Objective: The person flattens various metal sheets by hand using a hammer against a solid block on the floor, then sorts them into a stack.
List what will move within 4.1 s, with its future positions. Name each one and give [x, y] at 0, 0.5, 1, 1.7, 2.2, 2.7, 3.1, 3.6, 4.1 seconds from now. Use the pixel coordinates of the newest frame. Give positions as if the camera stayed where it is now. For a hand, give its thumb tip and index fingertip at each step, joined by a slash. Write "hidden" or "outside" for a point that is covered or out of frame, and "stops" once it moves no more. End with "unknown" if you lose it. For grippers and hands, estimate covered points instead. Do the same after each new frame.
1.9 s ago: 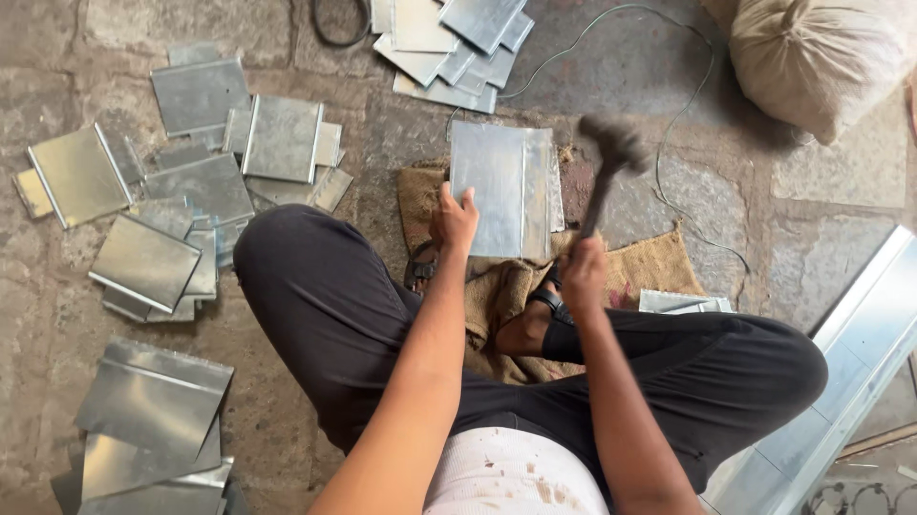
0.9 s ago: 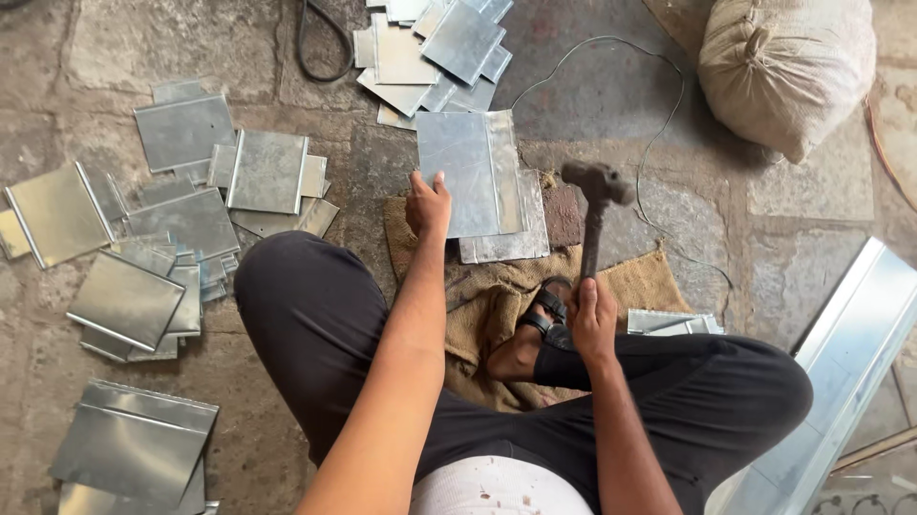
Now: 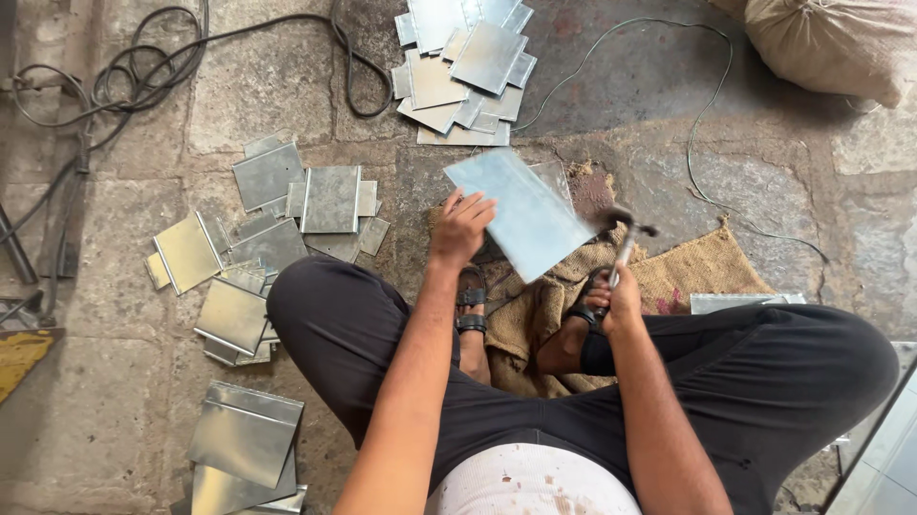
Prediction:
ball-peen hammer: [623, 248] [624, 228] [587, 230] [712, 265] [646, 201] [597, 183] [556, 237] [621, 228] [687, 216]
flat metal sheet with seam: [519, 212] [509, 206] [509, 192] [507, 179] [505, 182] [505, 185] [503, 192] stops
left hand: [479, 209]/[495, 208] [486, 223]/[447, 217] [498, 189]/[449, 188] [505, 177]/[451, 181] [499, 177]/[451, 181] [500, 178]/[446, 182] [497, 184]/[447, 188] stops
right hand: [619, 256]/[604, 269] [602, 265]/[606, 270] [583, 265]/[591, 255] [646, 297]/[628, 295] [626, 268]/[606, 282] [613, 247]/[602, 273] [574, 263]/[577, 286] [600, 258]/[591, 272] [646, 278]/[620, 291]

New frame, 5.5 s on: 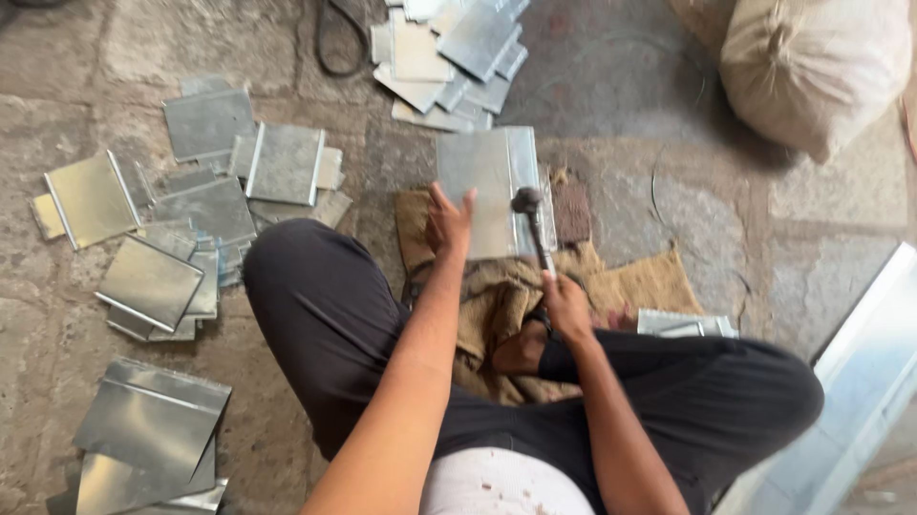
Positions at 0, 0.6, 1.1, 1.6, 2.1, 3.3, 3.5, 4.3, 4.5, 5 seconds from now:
ball-peen hammer: [536, 232] [547, 216] [537, 236] [628, 244] [719, 198] [610, 186] [563, 191] [589, 195] [552, 227] [551, 233]
flat metal sheet with seam: [490, 193] [493, 204] [491, 208] [494, 225] [493, 233] [492, 233] [489, 228] [465, 188] [462, 191] [434, 150]
left hand: [477, 183]/[435, 179] [484, 199]/[432, 190] [482, 206]/[433, 198] [486, 223]/[437, 212] [484, 232]/[436, 222] [481, 229]/[433, 217] [474, 222]/[427, 214] [453, 171]/[411, 173] [447, 180]/[414, 188] [394, 155]/[397, 163]
right hand: [547, 269]/[546, 289] [558, 258]/[553, 281] [552, 265]/[548, 284] [585, 271]/[572, 267] [649, 255]/[615, 255] [587, 223]/[561, 238] [573, 224]/[561, 252] [588, 240]/[573, 264] [558, 254]/[543, 283] [535, 264]/[551, 254]

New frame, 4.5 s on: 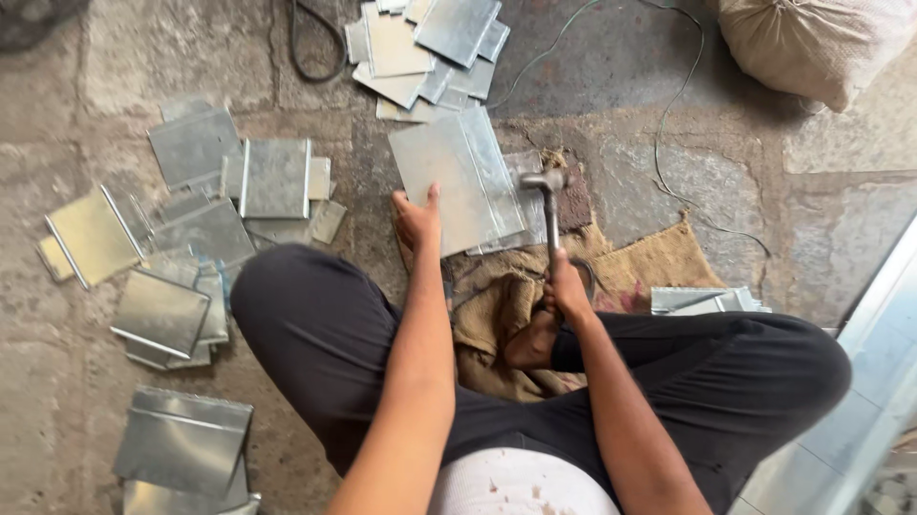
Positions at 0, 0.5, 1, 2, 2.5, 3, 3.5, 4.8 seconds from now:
ball-peen hammer: [550, 215] [549, 220] [553, 198] [600, 189] stops
flat metal sheet with seam: [458, 182] [425, 143] [438, 23] stops
ridged metal sheet: hidden hidden hidden [720, 361] [720, 361] [712, 351] [700, 353] [658, 358]
left hand: [437, 177]/[405, 189] [379, 158]/[384, 165] [437, 154]/[433, 151] [392, 176]/[391, 174] [412, 168]/[413, 161] [417, 169]/[419, 162] [421, 180]/[423, 172] [420, 183]/[420, 176]
right hand: [560, 241]/[548, 273] [537, 254]/[554, 241] [550, 242]/[568, 215] [797, 466]/[800, 467] [695, 396]/[735, 401] [684, 375]/[766, 361] [666, 373]/[753, 374] [693, 372]/[704, 375]

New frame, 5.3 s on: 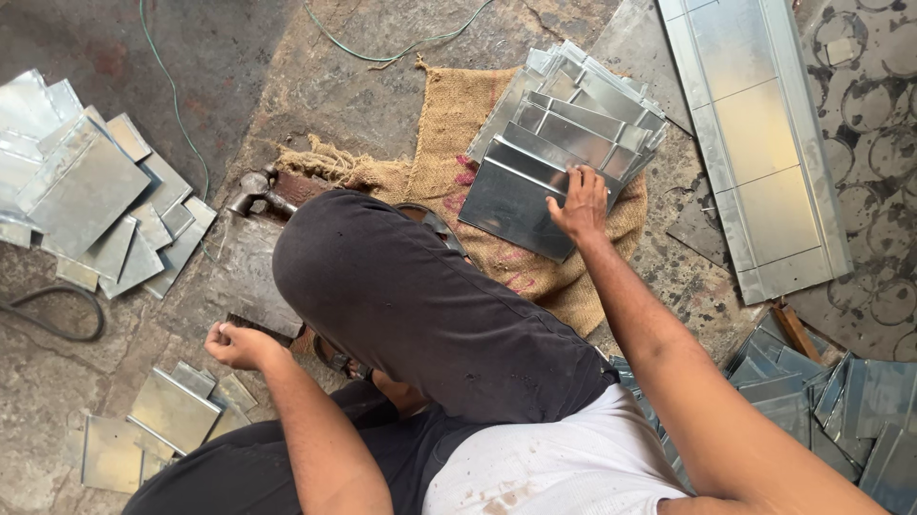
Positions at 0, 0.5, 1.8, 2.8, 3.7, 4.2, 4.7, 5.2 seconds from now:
flat metal sheet with seam: [86, 193] [86, 193] [86, 193] [86, 193] [86, 193] [86, 193] [84, 190] [42, 171]
ridged metal sheet: [521, 200] [516, 206] [607, 232] [432, 90] [379, 91] stops
left hand: [215, 326]/[214, 321] [216, 324]/[214, 320] [208, 330]/[206, 323] [206, 333]/[208, 325] [204, 321]/[204, 319] [130, 261]/[131, 263] [102, 183]/[135, 204] [89, 168]/[62, 181]
right hand: [543, 195]/[569, 154] [537, 214]/[545, 161] [644, 212]/[649, 236] [472, 66]/[460, 76] [505, 189]/[515, 143] [498, 161]/[507, 141] [505, 183]/[520, 149] [504, 178]/[518, 147]

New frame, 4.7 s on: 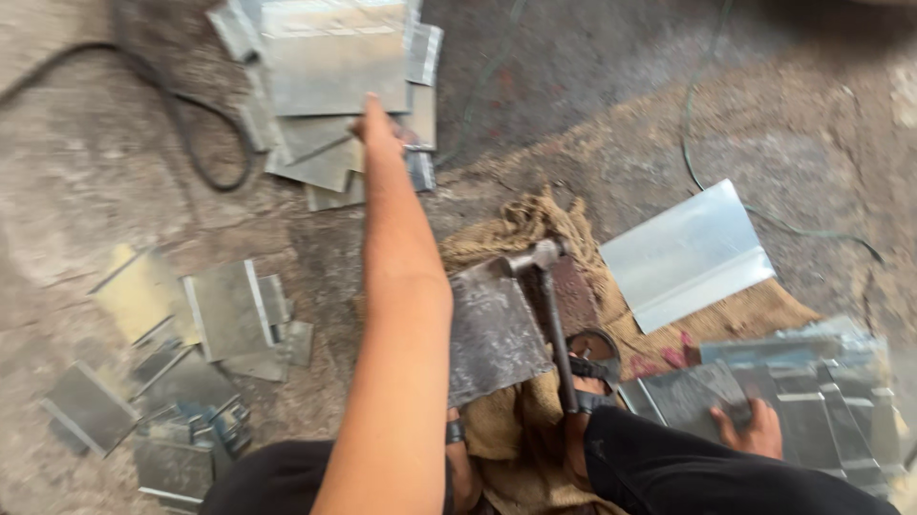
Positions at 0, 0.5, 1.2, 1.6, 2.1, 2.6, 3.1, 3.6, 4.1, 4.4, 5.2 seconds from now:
flat metal sheet with seam: [337, 57] [334, 23] [710, 64] stops
ridged metal sheet: [688, 401] [688, 401] [688, 401] [711, 400] [707, 275] [707, 275] [707, 275] [707, 275] [707, 275] [707, 275] hidden
ridged metal sheet: hidden hidden hidden hidden [719, 424] [729, 428] [716, 437] [705, 287] stops
metal sheet with two ridges: hidden hidden hidden hidden hidden hidden [825, 473] [825, 473] [760, 454] [737, 455] [615, 399]
left hand: [364, 72]/[363, 103] [377, 60]/[339, 46] [609, 160]/[606, 129] [439, 243]/[442, 223] [428, 278]/[432, 261] [461, 297]/[468, 280] [447, 304]/[455, 289] [510, 253]/[514, 241] [531, 247]/[533, 235] [505, 244]/[508, 233] [374, 277]/[384, 266]
right hand: [703, 394]/[746, 381] [710, 393]/[750, 383] [709, 395]/[744, 386] [769, 387]/[758, 381] [831, 340]/[833, 335] [759, 446]/[806, 440] [744, 432]/[741, 421] [763, 353]/[776, 345] [739, 413]/[811, 410] [730, 410]/[776, 407] outside

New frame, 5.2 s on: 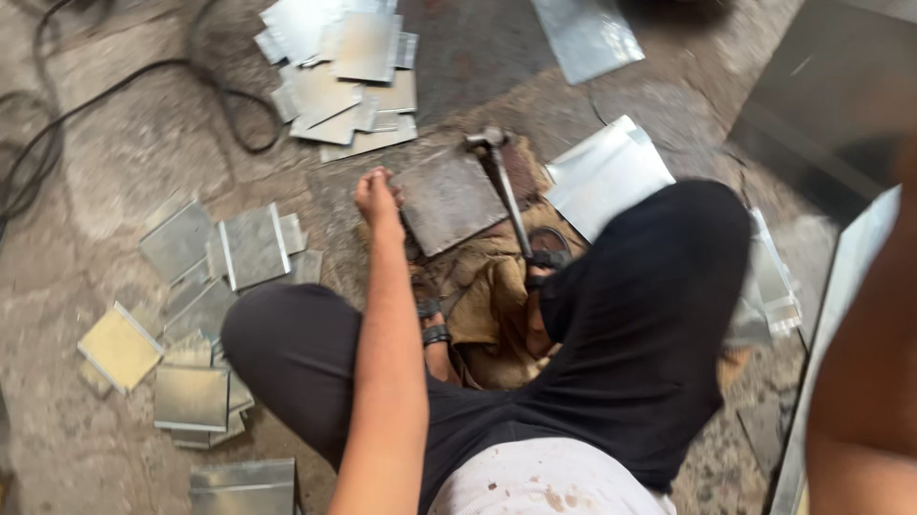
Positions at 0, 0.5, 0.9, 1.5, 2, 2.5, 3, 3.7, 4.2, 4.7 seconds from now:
ball-peen hammer: [504, 186] [504, 186] [504, 186] [499, 172] [499, 165] [505, 149] [582, 111] [539, 152] [509, 183] [501, 207]
metal sheet with two ridges: [550, 232] [466, 179] [416, 228] [416, 215] [417, 212] [418, 210] [417, 207] [416, 199] [406, 201] [402, 200]
left hand: [375, 158]/[381, 156] [365, 190]/[365, 179] [469, 225]/[435, 187] [470, 248]/[471, 198] [472, 245]/[467, 187] [471, 232]/[470, 194] [477, 200]/[451, 160] [474, 213]/[457, 164] [461, 202]/[436, 156] [451, 191]/[441, 158]
right hand: [897, 88]/[906, 72] [500, 171]/[504, 171] [460, 214]/[460, 229] [508, 197]/[519, 210] [495, 179]/[504, 203] [511, 178]/[515, 194] [586, 154]/[570, 172] [542, 192]/[540, 202] [521, 206]/[520, 217] [514, 226]/[522, 225]

